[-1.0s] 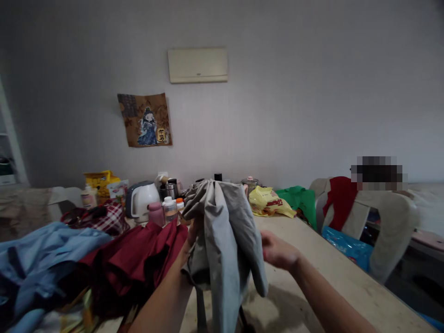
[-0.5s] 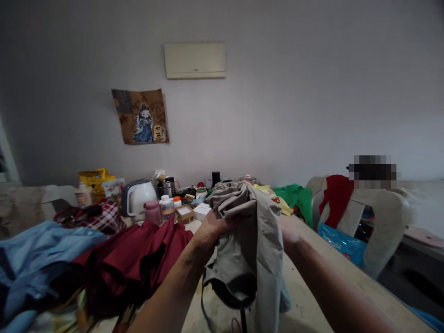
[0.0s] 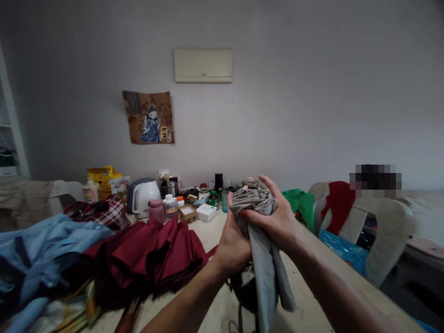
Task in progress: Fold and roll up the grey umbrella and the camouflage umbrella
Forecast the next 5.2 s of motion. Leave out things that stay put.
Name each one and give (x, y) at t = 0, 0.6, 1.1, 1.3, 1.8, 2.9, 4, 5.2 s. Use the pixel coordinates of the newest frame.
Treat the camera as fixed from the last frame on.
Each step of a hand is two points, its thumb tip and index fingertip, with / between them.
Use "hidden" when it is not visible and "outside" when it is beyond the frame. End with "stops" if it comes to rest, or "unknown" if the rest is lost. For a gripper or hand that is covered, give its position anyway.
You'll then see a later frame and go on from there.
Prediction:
grey folding umbrella: (258, 245) (260, 257) (262, 248) (254, 239) (248, 236) (238, 236) (240, 230) (255, 221)
right hand: (242, 211)/(257, 177) (256, 222)/(258, 201) (259, 216)/(271, 196) (248, 211)/(269, 190) (252, 200)/(258, 193) (244, 213)/(248, 208) unknown

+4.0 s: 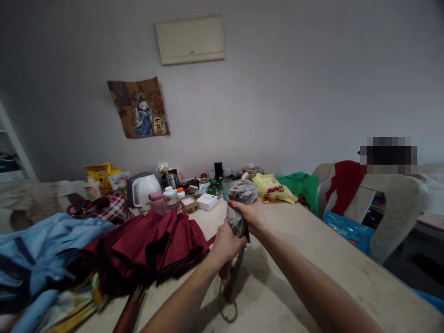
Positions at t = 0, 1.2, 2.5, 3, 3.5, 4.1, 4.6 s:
grey folding umbrella: (238, 218) (251, 209) (246, 213) (237, 222) (236, 220) (237, 227) (236, 222)
left hand: (244, 237)/(242, 226) (248, 237)/(246, 236) (205, 200)/(202, 199) (223, 219)/(241, 222) (240, 238)/(244, 233) (232, 250)/(246, 239) (245, 238)/(243, 224)

